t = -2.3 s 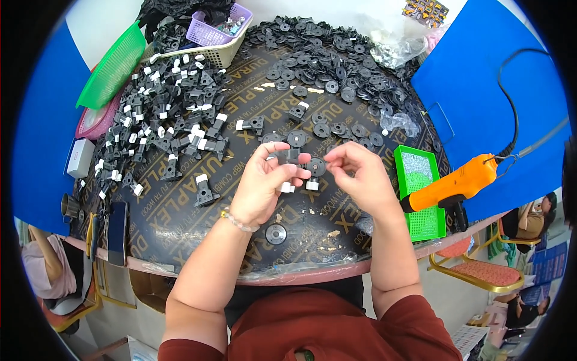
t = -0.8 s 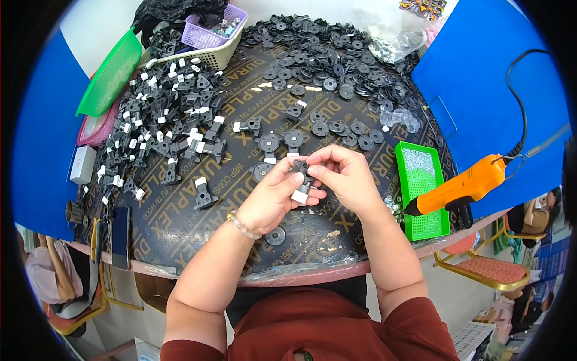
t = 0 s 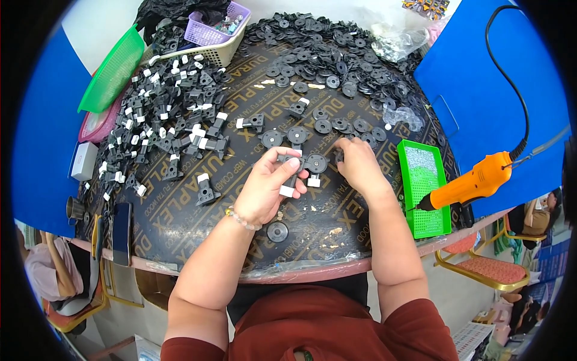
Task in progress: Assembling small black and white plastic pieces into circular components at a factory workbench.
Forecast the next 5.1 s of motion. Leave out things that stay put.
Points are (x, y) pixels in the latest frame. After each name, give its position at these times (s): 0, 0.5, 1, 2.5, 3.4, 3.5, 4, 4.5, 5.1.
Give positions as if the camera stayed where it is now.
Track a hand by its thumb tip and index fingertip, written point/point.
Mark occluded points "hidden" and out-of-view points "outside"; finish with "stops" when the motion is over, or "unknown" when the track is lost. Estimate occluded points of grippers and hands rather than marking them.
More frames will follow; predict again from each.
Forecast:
black bracket with white tip: (289, 176) (295, 171) (291, 169) (297, 175) (250, 162) (253, 137) (250, 151) hidden hidden
black bracket with white tip: (206, 190) (206, 190) (206, 190) (206, 190) (206, 190) (206, 190) (208, 181) (253, 155) (277, 161)
black plastic disc: (337, 156) (333, 160) hidden (303, 160) (255, 145) (258, 121) (250, 139) hidden hidden
left hand: (293, 159)/(298, 155) (283, 157)/(301, 150) (281, 154)/(297, 148) (287, 158)/(302, 148) (220, 167)/(222, 141) (201, 170)/(196, 152) (213, 189)/(203, 171) (257, 164)/(260, 144) (281, 167)/(265, 133)
right hand: (342, 163)/(339, 146) (345, 165)/(343, 155) (346, 159)/(348, 150) (305, 175)/(302, 148) (263, 156)/(250, 121) (259, 140)/(250, 108) (255, 150)/(243, 124) (325, 225)/(325, 207) (374, 194)/(372, 188)

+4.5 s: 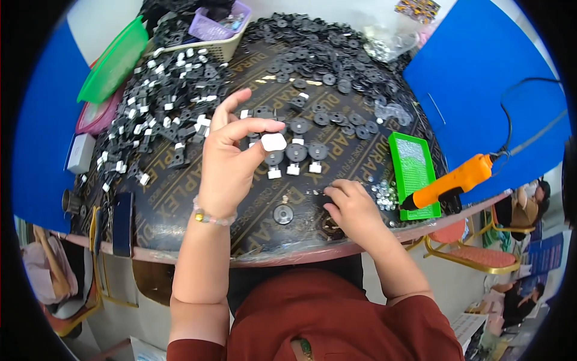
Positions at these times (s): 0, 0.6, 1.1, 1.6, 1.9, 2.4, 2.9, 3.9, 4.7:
black bracket with white tip: (270, 138) (285, 148) (289, 154) (295, 158) (293, 156) (293, 159) (272, 151) (274, 147) (298, 167)
black plastic disc: (283, 214) (283, 214) (283, 214) (283, 214) (283, 214) (283, 214) (289, 208) (301, 196) (303, 155)
small metal bearing: hidden hidden hidden hidden (301, 141) (296, 150) (288, 147) (273, 141) hidden
left hand: (272, 147)/(277, 128) (289, 154)/(272, 123) (295, 156)/(288, 133) (298, 155)/(301, 142) (292, 151)/(301, 139) (289, 149)/(300, 138) (272, 141)/(273, 133) (260, 137)/(275, 128) (289, 150)/(301, 139)
right hand: (327, 209)/(327, 191) (369, 182)/(367, 177) (372, 171)/(367, 163) (319, 155)/(320, 129) (310, 149)/(309, 124) (309, 154)/(305, 133) (286, 226)/(282, 215) (304, 206)/(295, 184) (309, 174)/(297, 137)

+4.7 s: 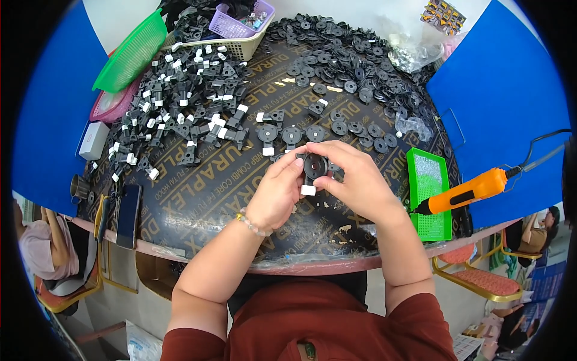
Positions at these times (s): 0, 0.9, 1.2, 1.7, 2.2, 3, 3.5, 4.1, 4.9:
black bracket with white tip: (308, 178) (262, 171) stops
black bracket with white tip: (234, 134) (208, 134) (297, 138) (295, 151) (302, 158) (309, 165) (316, 172) (315, 178) (307, 163)
black plastic disc: (315, 166) (262, 160) stops
small metal bearing: hidden hidden hidden hidden (368, 197) hidden hidden hidden (305, 155)
left hand: (301, 159)/(315, 147) (217, 135)/(202, 102) (290, 141)/(294, 117) (291, 153)/(294, 131) (296, 159)/(301, 137) (305, 165)/(309, 145) (313, 175)/(318, 153) (312, 169)/(321, 158) (294, 151)/(307, 144)
right hand: (320, 186)/(310, 146) (267, 171)/(250, 143) (362, 176)/(359, 162) (376, 212)/(382, 190) (375, 202)/(375, 198) (369, 200)/(371, 197) (368, 185)/(371, 185) (368, 127)/(368, 113) (335, 168)/(330, 148)

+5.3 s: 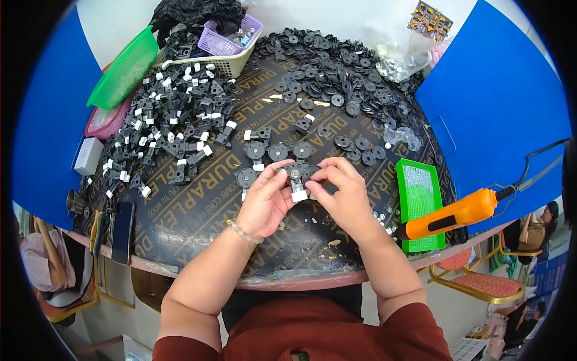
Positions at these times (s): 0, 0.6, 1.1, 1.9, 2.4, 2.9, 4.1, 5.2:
black bracket with white tip: (297, 181) (304, 196) (306, 201) (321, 160) stops
black bracket with white tip: (180, 172) (180, 172) (180, 172) (180, 172) (183, 169) (186, 165) (298, 182) (294, 189)
black plastic disc: (316, 176) (307, 181) (309, 190) (324, 150) stops
left hand: (281, 170)/(292, 161) (293, 178)/(304, 171) (295, 182)/(310, 176) (315, 199)/(323, 191) (203, 181)/(196, 157) (187, 173)/(185, 162) (307, 188)/(298, 161) (298, 182)/(299, 168)
right hand: (308, 190)/(316, 179) (310, 196)/(310, 165) (313, 203)/(303, 174) (328, 158)/(319, 135) (345, 149)/(342, 134) (361, 173)/(362, 167) (309, 178)/(310, 174) (347, 153)/(349, 140)

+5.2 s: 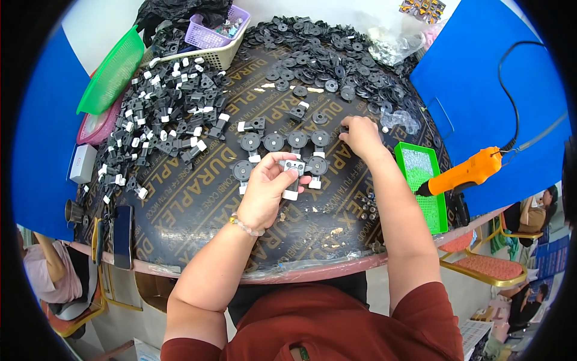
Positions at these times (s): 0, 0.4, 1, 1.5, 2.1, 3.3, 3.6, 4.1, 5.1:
black bracket with white tip: (291, 178) (299, 173) (299, 183) (301, 183) (344, 163) (331, 163) stops
black bracket with white tip: (194, 151) (194, 151) (194, 151) (194, 151) (194, 151) (211, 137) (276, 158) (278, 171) (284, 163)
black plastic disc: (344, 130) (333, 138) (302, 169) (305, 170) (349, 153) (335, 150) stops
left hand: (295, 171)/(295, 157) (286, 162)/(297, 150) (289, 165)/(300, 153) (292, 170)/(302, 153) (230, 139)/(232, 126) (214, 146)/(205, 131) (273, 155)/(267, 157) (277, 155)/(283, 146) (267, 149)/(285, 146)
right hand: (344, 138)/(345, 125) (328, 150)/(324, 121) (306, 184)/(315, 172) (313, 185)/(305, 155) (351, 160)/(346, 136) (367, 198)/(365, 196) (360, 181)/(359, 176) (317, 158)/(315, 145) (330, 94)/(331, 87)

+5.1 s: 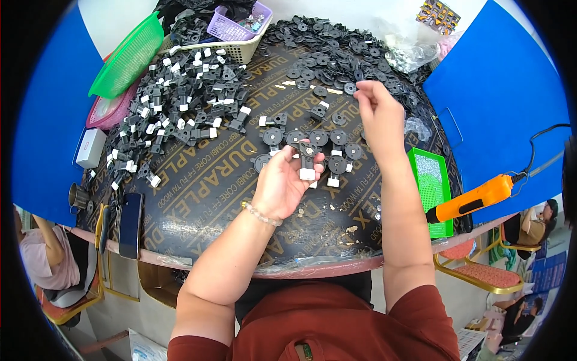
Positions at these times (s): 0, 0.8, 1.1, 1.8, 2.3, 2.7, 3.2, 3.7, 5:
black bracket with white tip: (307, 161) (298, 164) (300, 164) (317, 172) (320, 177) (322, 178) (262, 140) (250, 150) (250, 150)
black bracket with white tip: (273, 120) (273, 120) (273, 120) (273, 120) (273, 120) (273, 120) (265, 118) (257, 116) (327, 182)
black plastic disc: (339, 118) (345, 114) (353, 109) (328, 161) (326, 167) (327, 166) (266, 127) (249, 140) (249, 140)
left hand: (290, 146)/(308, 144) (300, 154)/(304, 145) (300, 153)/(305, 145) (306, 159)/(322, 148) (311, 162)/(326, 152) (313, 162)/(326, 151) (326, 196)/(335, 171) (335, 198)/(345, 177) (324, 180)/(329, 161)
right hand: (354, 98)/(355, 91) (348, 118)/(348, 107) (355, 116)/(354, 109) (329, 178)/(336, 143) (325, 182)/(331, 154) (324, 182)/(330, 154) (264, 139)/(265, 114) (253, 130)/(259, 111) (380, 221)/(377, 217)

